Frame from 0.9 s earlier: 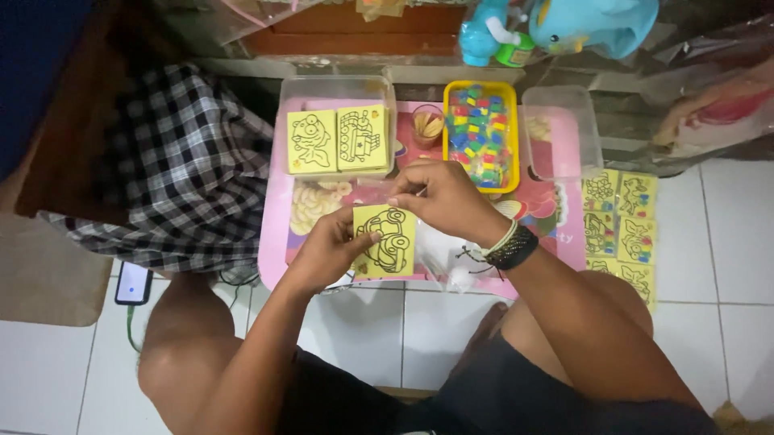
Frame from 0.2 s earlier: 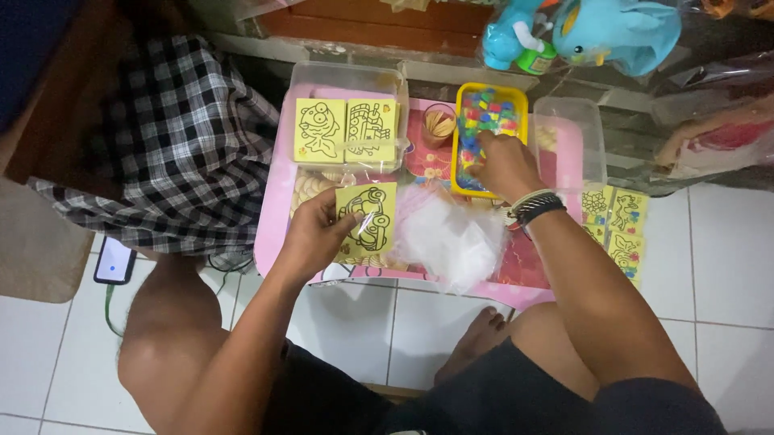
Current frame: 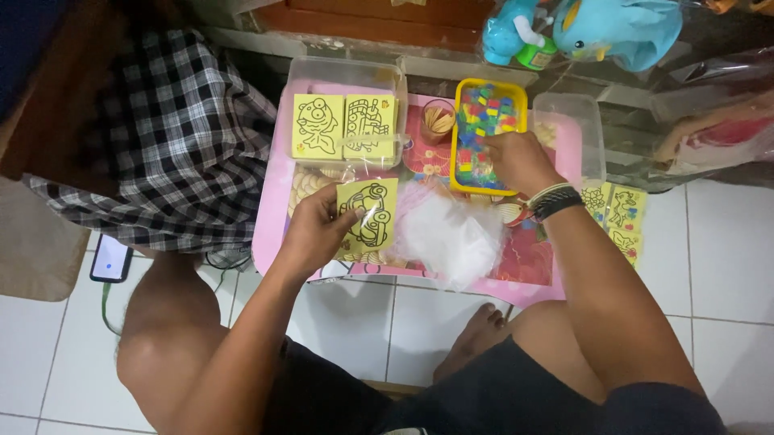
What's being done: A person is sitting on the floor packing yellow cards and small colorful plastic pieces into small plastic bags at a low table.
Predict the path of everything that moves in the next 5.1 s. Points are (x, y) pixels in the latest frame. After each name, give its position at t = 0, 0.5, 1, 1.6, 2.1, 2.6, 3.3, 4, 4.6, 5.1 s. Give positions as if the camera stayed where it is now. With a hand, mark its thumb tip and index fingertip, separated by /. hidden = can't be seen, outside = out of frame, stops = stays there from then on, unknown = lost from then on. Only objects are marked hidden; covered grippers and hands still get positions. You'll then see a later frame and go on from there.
yellow car picture card in clear plastic bag: (366, 215) (370, 211) (374, 216) (379, 219) (386, 218) (341, 183) (344, 186) (357, 187) (363, 190) (368, 198)
small strip of colorful plastic pieces: (485, 155) (500, 129) hidden hidden (405, 220) (387, 210) (359, 194) (367, 198) hidden hidden
thin wooden stick: hidden hidden hidden hidden hidden hidden hidden (434, 116) (380, 165) hidden
left hand: (358, 215)/(361, 202) (362, 212)/(361, 201) (367, 221)/(370, 205) (369, 225)/(375, 206) (375, 222)/(380, 203) (333, 185)/(329, 173) (339, 190)/(335, 188) (346, 194)/(344, 177) (358, 198)/(355, 182) (365, 206)/(365, 187)
right hand: (491, 151)/(483, 142) (506, 121)/(498, 107) (400, 210)/(405, 211) (410, 196)/(402, 194) (409, 191)/(398, 170) (457, 120)/(453, 113) (434, 117)/(434, 115) (452, 118)/(455, 107) (387, 155)/(387, 153) (384, 179)/(384, 177)

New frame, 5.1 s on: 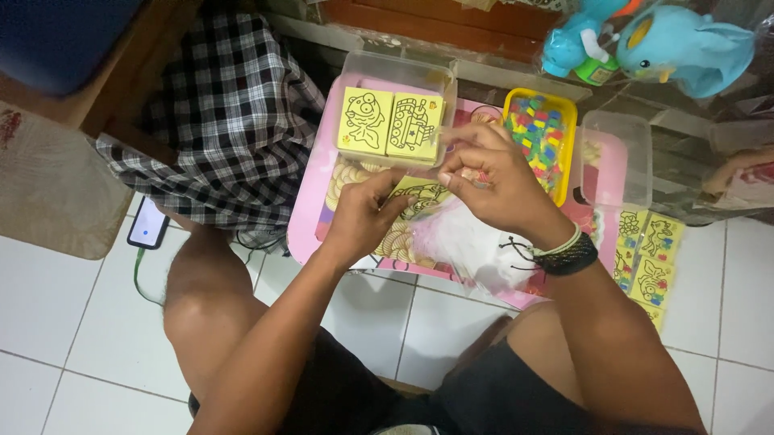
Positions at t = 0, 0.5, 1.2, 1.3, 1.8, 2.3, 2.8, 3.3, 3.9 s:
yellow car picture card in clear plastic bag: (420, 197) (420, 197) (420, 200) (423, 199) (415, 206) (408, 204) (411, 202) (405, 194) (403, 184)
small strip of colorful plastic pieces: hidden (426, 213) (432, 215) (434, 215) (433, 220) (430, 215) (433, 221) (427, 209) (422, 191)
left hand: (414, 204)/(417, 185) (408, 201)/(409, 184) (412, 202)/(414, 186) (412, 201)/(415, 182) (416, 201)/(419, 175) (385, 163)/(408, 172) (411, 186)/(413, 159) (401, 181)/(403, 152) (393, 180)/(393, 170)
right hand: (439, 180)/(439, 178) (460, 166)/(456, 173) (448, 178)/(442, 180) (450, 167)/(442, 166) (445, 183)/(448, 177) (438, 168)/(435, 169) (443, 154)/(440, 157) (430, 178)/(432, 152) (431, 179)/(434, 167)

